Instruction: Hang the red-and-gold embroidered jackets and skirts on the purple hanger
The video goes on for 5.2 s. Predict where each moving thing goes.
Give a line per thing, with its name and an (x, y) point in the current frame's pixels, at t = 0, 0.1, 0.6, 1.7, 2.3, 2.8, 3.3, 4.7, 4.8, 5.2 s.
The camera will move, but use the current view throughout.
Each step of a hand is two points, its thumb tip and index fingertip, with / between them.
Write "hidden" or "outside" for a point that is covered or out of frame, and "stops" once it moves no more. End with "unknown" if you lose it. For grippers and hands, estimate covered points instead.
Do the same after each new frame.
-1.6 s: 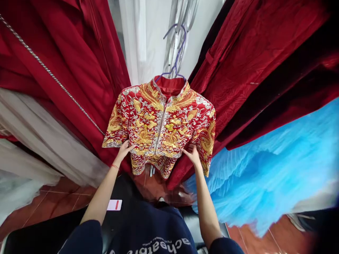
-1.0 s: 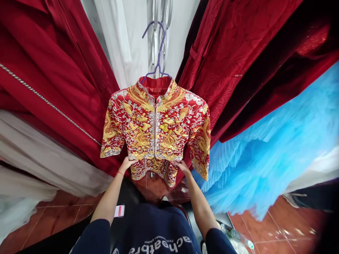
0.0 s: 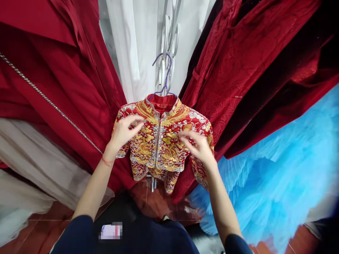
red-and-gold embroidered jacket: (160, 139) (160, 139) (160, 139) (163, 138) (164, 139) (164, 140) (163, 142) (162, 121) (169, 120) (179, 127)
left hand: (142, 127)/(142, 122) (148, 110)/(143, 100) (151, 100)/(146, 97) (162, 113)/(150, 101) (159, 133)/(139, 120) (152, 164)/(149, 166) (147, 169)/(147, 173) (121, 130)/(112, 125) (125, 132)/(113, 125) (114, 126)/(108, 119)
right hand: (182, 140)/(180, 137) (184, 117)/(185, 112) (182, 109)/(186, 106) (160, 123)/(159, 127) (158, 155)/(158, 159) (156, 171)/(155, 174) (162, 180)/(162, 184) (186, 141)/(205, 126) (179, 140)/(197, 124) (175, 132)/(194, 118)

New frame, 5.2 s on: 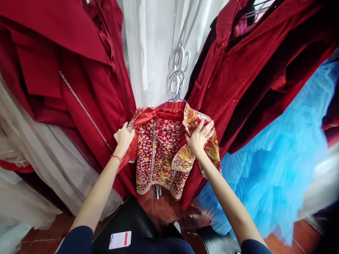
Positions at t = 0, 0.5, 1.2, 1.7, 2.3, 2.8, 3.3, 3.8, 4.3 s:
red-and-gold embroidered jacket: (191, 127) (195, 137) (211, 140) (208, 138) (198, 146) (219, 145) (201, 162) (185, 193) outside
red-and-gold embroidered skirt: (160, 155) (160, 155) (160, 155) (160, 155) (160, 149) (165, 153) (165, 163) stops
left hand: (133, 128)/(127, 123) (142, 120)/(142, 109) (143, 111)/(138, 117) (145, 117)/(143, 112) (147, 107)/(147, 101) (153, 114)/(152, 116) (168, 121)/(163, 113) unknown
right hand: (187, 132)/(204, 119) (204, 124)/(206, 113) (212, 117)/(215, 120) (212, 115)/(207, 121) (197, 117)/(196, 119) (238, 104)/(237, 111) (192, 130)/(189, 130) (171, 153)/(169, 146) (206, 207)/(191, 189)

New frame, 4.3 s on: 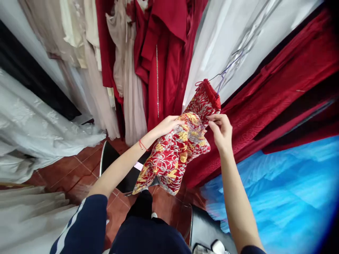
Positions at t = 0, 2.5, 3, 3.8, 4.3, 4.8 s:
red-and-gold embroidered jacket: hidden (101, 147) (99, 119) (116, 122) (117, 140) (104, 158)
left hand: (187, 121)/(189, 122) (87, 152)/(87, 156) (113, 123)/(116, 123) (109, 137)/(108, 133) (82, 144)/(89, 139) (101, 159)/(91, 161)
right hand: (209, 123)/(205, 119) (99, 140)/(101, 141) unknown

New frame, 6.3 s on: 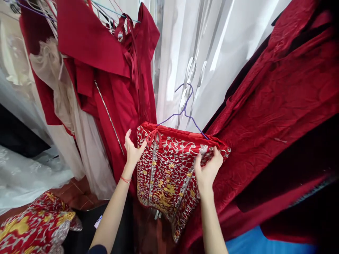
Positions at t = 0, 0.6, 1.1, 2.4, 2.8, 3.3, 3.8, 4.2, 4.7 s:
red-and-gold embroidered skirt: (171, 173) (186, 172) (189, 177) (149, 172) (172, 174) (184, 172) (189, 171) (190, 173) (187, 169)
left hand: (146, 140)/(133, 129) (152, 135)/(152, 138) (147, 141)/(146, 145) (146, 134)/(150, 136) (157, 129)/(152, 140) (153, 127)/(153, 132) (164, 134)/(159, 139) (158, 132)/(158, 136) (151, 144)/(149, 145)
right hand: (199, 154)/(212, 146) (160, 140)/(160, 141) (162, 141)/(161, 141) (163, 144)/(162, 143) (157, 136)/(157, 132) (159, 141)/(158, 136) (162, 152)/(160, 148) (161, 152)/(165, 153) (177, 170)/(178, 177)

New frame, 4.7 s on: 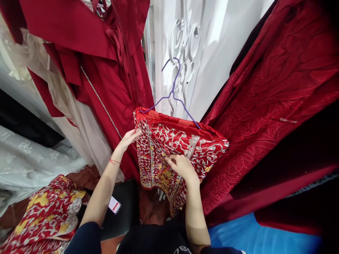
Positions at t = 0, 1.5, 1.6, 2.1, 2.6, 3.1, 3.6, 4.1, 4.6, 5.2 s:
red-and-gold embroidered skirt: (172, 155) (161, 156) (159, 156) (158, 154) (158, 152) (154, 155) (153, 155) (158, 153) (158, 156) (154, 160)
left hand: (143, 133)/(142, 134) (141, 126)/(144, 119) (142, 126)/(144, 123) (145, 122)/(146, 124) (143, 119)/(145, 122) (141, 123)/(144, 125) (141, 123)/(146, 125) (141, 123)/(145, 123) (135, 122)/(131, 113) (131, 114)/(132, 114)
right hand: (169, 157)/(171, 164) (144, 127)/(146, 131) (143, 128)/(145, 131) (145, 127)/(145, 128) (141, 127)/(142, 130) (139, 126)/(140, 129) (140, 124)/(141, 135) (139, 150)/(139, 157) (163, 143)/(162, 146) (213, 136)/(217, 133)

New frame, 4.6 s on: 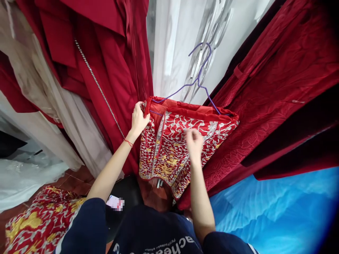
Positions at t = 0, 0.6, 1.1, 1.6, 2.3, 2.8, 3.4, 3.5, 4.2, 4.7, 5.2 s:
red-and-gold embroidered skirt: (177, 145) (176, 148) (172, 156) (181, 163) (173, 163) (169, 164) (172, 184) (171, 186) (169, 185) (171, 186) (161, 167)
left hand: (148, 112)/(144, 103) (141, 104)/(143, 104) (148, 120)/(146, 122) (164, 139)/(159, 125) (168, 146)/(162, 140) (147, 157)/(140, 145) (162, 169)/(165, 158) (162, 168)/(164, 162) (157, 165)/(149, 167) (154, 162)/(150, 167) (159, 138)/(161, 135)
right hand: (188, 130)/(185, 134) (236, 120)/(235, 117) (228, 133)/(224, 139) (216, 150)/(227, 141) (193, 138)/(190, 138) unknown

